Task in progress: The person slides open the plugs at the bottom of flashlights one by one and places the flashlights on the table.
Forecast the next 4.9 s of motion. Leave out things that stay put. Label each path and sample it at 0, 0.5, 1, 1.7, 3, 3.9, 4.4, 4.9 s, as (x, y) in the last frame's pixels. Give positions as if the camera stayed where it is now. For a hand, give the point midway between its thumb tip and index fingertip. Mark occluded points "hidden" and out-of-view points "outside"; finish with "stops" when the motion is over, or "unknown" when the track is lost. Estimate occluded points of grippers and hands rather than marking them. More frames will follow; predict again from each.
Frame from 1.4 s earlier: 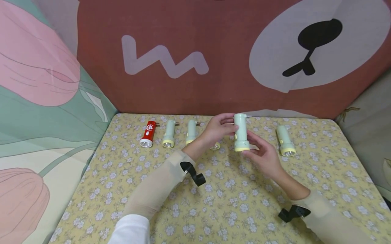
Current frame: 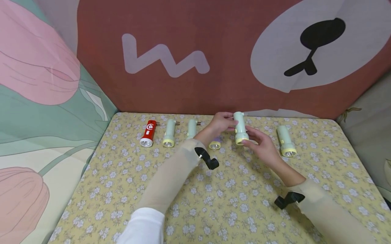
pale green flashlight with yellow rim: (241, 128) (242, 130) (242, 132) (242, 136) stops
left hand: (239, 118) (241, 119) (240, 122) (240, 126) stops

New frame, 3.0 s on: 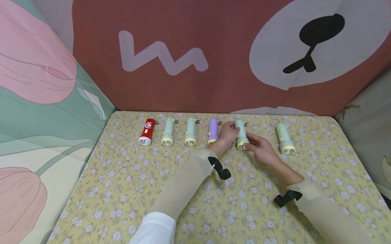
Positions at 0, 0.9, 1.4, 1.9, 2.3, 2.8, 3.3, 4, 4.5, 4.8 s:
left hand: (239, 124) (239, 125) (240, 124) (239, 124) (238, 123) (239, 120) (251, 120) (260, 120) (267, 116) (277, 118)
right hand: (246, 138) (246, 138) (247, 138) (247, 138) (248, 138) (250, 138) (257, 139) (276, 139) (288, 138) (291, 138)

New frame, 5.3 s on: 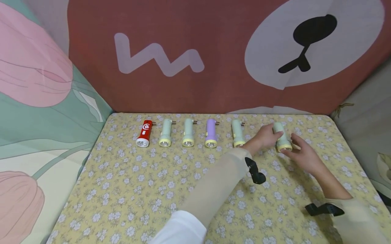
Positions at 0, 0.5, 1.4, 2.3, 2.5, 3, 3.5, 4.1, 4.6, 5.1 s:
pale green flashlight with yellow rim: (282, 137) (282, 137) (281, 137) (282, 133) (282, 132) (280, 131) (271, 130) (258, 129) (248, 130) (242, 131)
left hand: (283, 131) (283, 134) (280, 137) (282, 134) (282, 133) (280, 130) (270, 129) (256, 125) (245, 119) (239, 121)
right hand: (288, 140) (286, 141) (285, 141) (287, 139) (287, 138) (285, 138) (276, 137) (263, 138) (254, 139) (247, 141)

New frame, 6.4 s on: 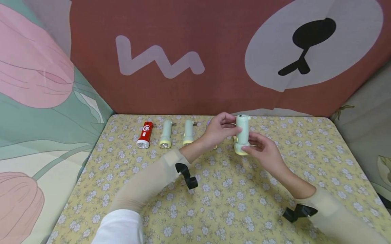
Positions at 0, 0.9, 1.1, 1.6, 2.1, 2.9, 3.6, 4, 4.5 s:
pale green flashlight with yellow rim: (243, 135) (242, 140) (241, 141) (240, 142) (240, 143) (239, 144) (238, 148) stops
left hand: (240, 125) (241, 134) (240, 135) (240, 136) (240, 134) (241, 131) (240, 138) stops
right hand: (245, 140) (242, 146) (242, 147) (241, 148) (241, 149) (240, 150) (240, 154) stops

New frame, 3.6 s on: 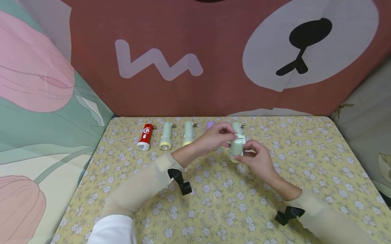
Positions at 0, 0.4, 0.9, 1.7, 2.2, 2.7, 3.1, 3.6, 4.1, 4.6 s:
pale green flashlight with yellow rim: (237, 148) (238, 149) (238, 149) (237, 147) (239, 145) (238, 146) (238, 144) (239, 139) (239, 134) (241, 130)
left hand: (239, 138) (239, 140) (240, 140) (240, 136) (240, 134) (240, 137) (239, 135) (238, 127) (238, 122) (239, 118)
right hand: (239, 154) (240, 155) (240, 154) (239, 153) (241, 151) (241, 152) (240, 150) (244, 145) (245, 144) (248, 141)

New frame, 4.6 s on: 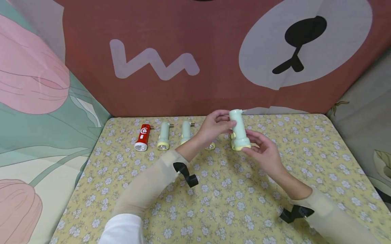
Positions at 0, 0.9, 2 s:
pale green flashlight with yellow rim: (238, 129) (251, 123) (263, 123)
left hand: (236, 117) (246, 111) (260, 113)
right hand: (246, 140) (257, 133) (269, 129)

